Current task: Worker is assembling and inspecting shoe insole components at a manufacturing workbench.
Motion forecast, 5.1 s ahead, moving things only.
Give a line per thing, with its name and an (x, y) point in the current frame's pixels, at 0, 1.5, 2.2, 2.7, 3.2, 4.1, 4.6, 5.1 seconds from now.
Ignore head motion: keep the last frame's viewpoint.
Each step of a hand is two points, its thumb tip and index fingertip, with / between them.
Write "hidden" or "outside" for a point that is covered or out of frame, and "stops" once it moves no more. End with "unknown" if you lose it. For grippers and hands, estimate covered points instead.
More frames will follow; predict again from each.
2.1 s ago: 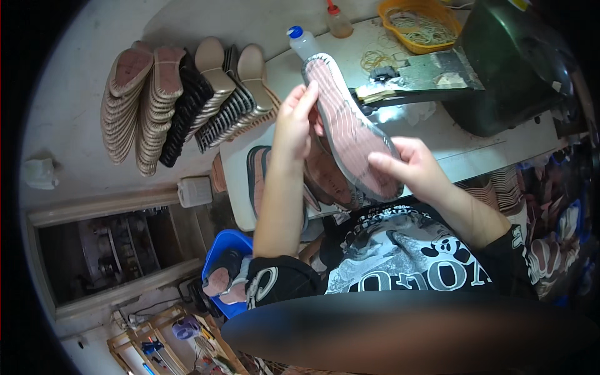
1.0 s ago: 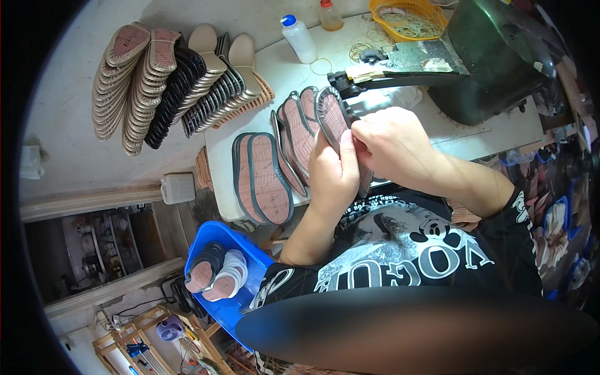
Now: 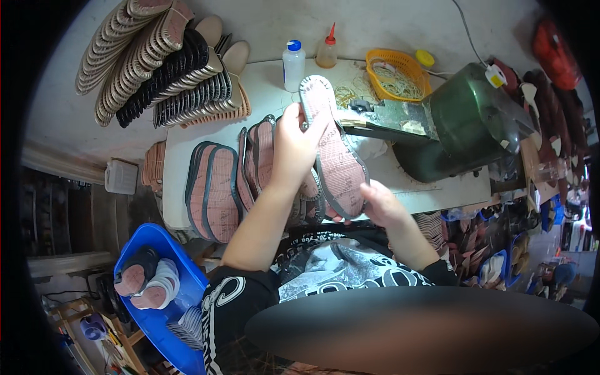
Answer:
pink insole with dark gray edging: (333, 150) (286, 164) stops
pink insole with dark gray edging: (221, 192) (221, 192) (221, 192) (214, 195) (335, 123) (327, 150) (322, 134) (334, 129)
left hand: (322, 114)/(317, 114) (225, 188)/(232, 197) (225, 204)/(208, 185) (209, 196)/(199, 178) (314, 151)/(311, 128) (333, 135)/(328, 125) (325, 105)/(310, 97) (340, 96)/(317, 95)
right hand: (361, 182)/(339, 186) (295, 197)/(296, 175) (319, 239)/(322, 234) (319, 198)/(320, 193) (352, 180)/(342, 155) (335, 155)/(335, 169) (337, 157)/(322, 151) (343, 170)/(331, 169)

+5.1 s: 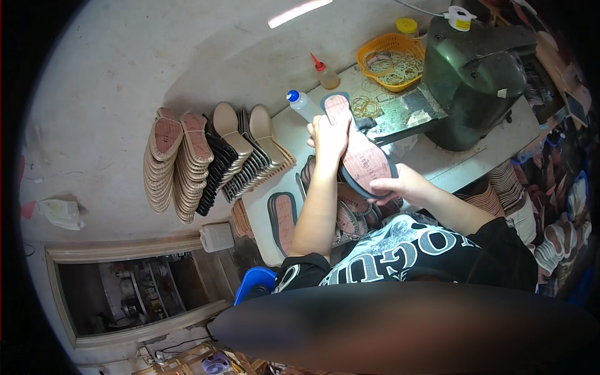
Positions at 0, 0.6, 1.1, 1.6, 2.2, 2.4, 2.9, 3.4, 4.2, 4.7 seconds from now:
pink insole with dark gray edging: (356, 150) (348, 146) (338, 146) (327, 152) (350, 181) (369, 173) (365, 156) (353, 138) (333, 148) (355, 194)
left hand: (349, 117)/(334, 123) (353, 150)/(357, 123) (347, 145)/(342, 131) (344, 146)/(337, 139) (354, 148)/(343, 164) (358, 143)/(350, 172) (351, 139)/(341, 156) (334, 121)/(319, 144) (344, 145)/(334, 143) (363, 157)/(352, 168)
right hand: (374, 183)/(367, 184) (362, 160)/(357, 164) (360, 151)/(350, 151) (359, 145)/(351, 151) (358, 174)/(354, 171) (367, 175)/(361, 168) (376, 183)/(370, 180) (369, 161)/(367, 160) (360, 139)/(353, 153) (366, 139)/(362, 154)

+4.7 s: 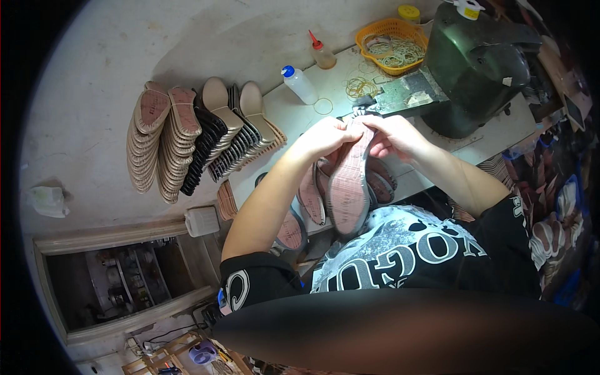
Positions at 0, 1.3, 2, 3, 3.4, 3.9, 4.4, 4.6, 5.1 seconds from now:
pink insole with dark gray edging: (351, 173) (356, 129) (321, 201) (345, 185) (344, 177) (348, 166) (356, 154) (363, 143) (338, 152)
left hand: (361, 135)/(349, 147) (337, 102)/(330, 121) (301, 159)/(330, 158) (342, 161)/(346, 158) (347, 158)/(351, 154) (351, 148)/(349, 158) (341, 124)/(334, 128) (348, 112)/(337, 115) (301, 113)/(311, 118)
right hand: (365, 117)/(360, 132) (375, 129)/(369, 138) (348, 201)/(358, 194) (360, 168)/(366, 168) (360, 171)/(366, 160) (362, 150)/(371, 150) (379, 177)/(371, 179) (387, 166)/(381, 167) (363, 165)/(359, 169)

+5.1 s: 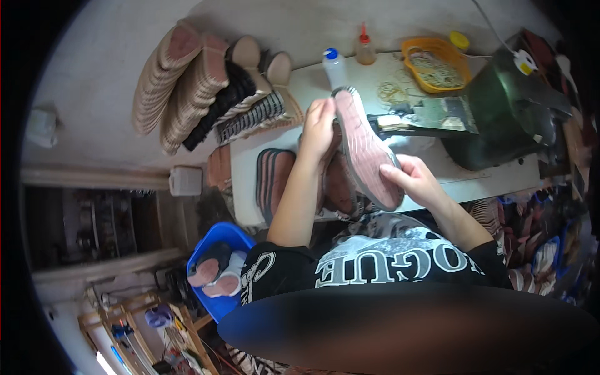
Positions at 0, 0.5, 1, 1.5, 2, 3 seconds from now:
pink insole with dark gray edging: (364, 150) (324, 179) (333, 144) stops
pink insole with dark gray edging: (282, 178) (285, 189) (273, 197) (362, 174) (375, 164) (385, 128)
left hand: (330, 101)/(337, 109) (295, 199)/(273, 189) (276, 202)/(254, 194) (357, 157)/(356, 146) (378, 161)/(375, 149) (382, 98)/(360, 99)
right hand: (384, 170)/(377, 173) (349, 191)/(365, 194) (370, 207)/(376, 205) (381, 196)/(372, 186) (380, 177)/(379, 182) (392, 165)/(384, 162)

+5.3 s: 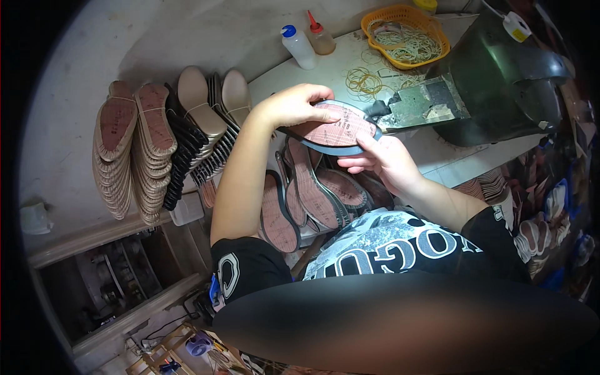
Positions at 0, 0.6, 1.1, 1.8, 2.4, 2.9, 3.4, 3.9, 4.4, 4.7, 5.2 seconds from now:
pink insole with dark gray edging: (323, 127) (324, 159) (375, 156) (366, 128) (357, 109) (357, 121) (331, 135) (341, 165) (384, 149) (368, 123) (319, 196)
left hand: (335, 121)/(330, 113) (338, 136)/(325, 144) (361, 142)/(357, 161) (346, 114)/(338, 128) (336, 88)/(328, 106) (353, 113)/(350, 100) (345, 124)/(330, 123) (354, 133)/(338, 138) (361, 119)/(353, 140) (346, 95)/(334, 116) (289, 181)/(308, 179)
right hand: (363, 135)/(346, 140) (366, 127)/(356, 137) (381, 167)/(374, 157) (387, 195)/(380, 195) (374, 152)/(361, 158) (369, 131)/(355, 141) (370, 123)/(355, 129) (369, 116)/(357, 125) (407, 174)/(394, 175) (395, 144)/(385, 147) (345, 254)/(363, 239)

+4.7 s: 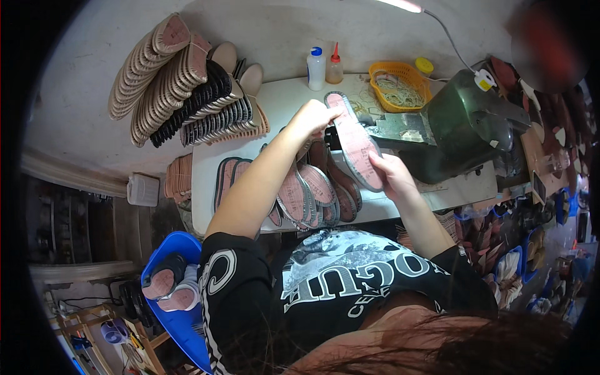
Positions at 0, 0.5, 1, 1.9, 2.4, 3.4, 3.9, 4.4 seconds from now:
pink insole with dark gray edging: (353, 141) (298, 181) (294, 183) (269, 165) stops
pink insole with dark gray edging: (242, 180) (242, 180) (242, 180) (246, 191) (342, 188) (342, 146) (341, 138) (333, 130)
left hand: (344, 110)/(329, 124) (281, 154)/(297, 159) (274, 159)/(288, 155) (250, 195)/(229, 183) (345, 172)/(346, 160) (347, 122)/(329, 118) (347, 108)/(330, 112) (339, 133)/(338, 115)
right hand: (373, 155)/(364, 158) (311, 237)/(330, 229) (299, 233)/(302, 216) (307, 207)/(307, 187) (366, 193)/(350, 200) (356, 167)/(347, 170) (347, 169)/(335, 174) (347, 146)/(332, 155)

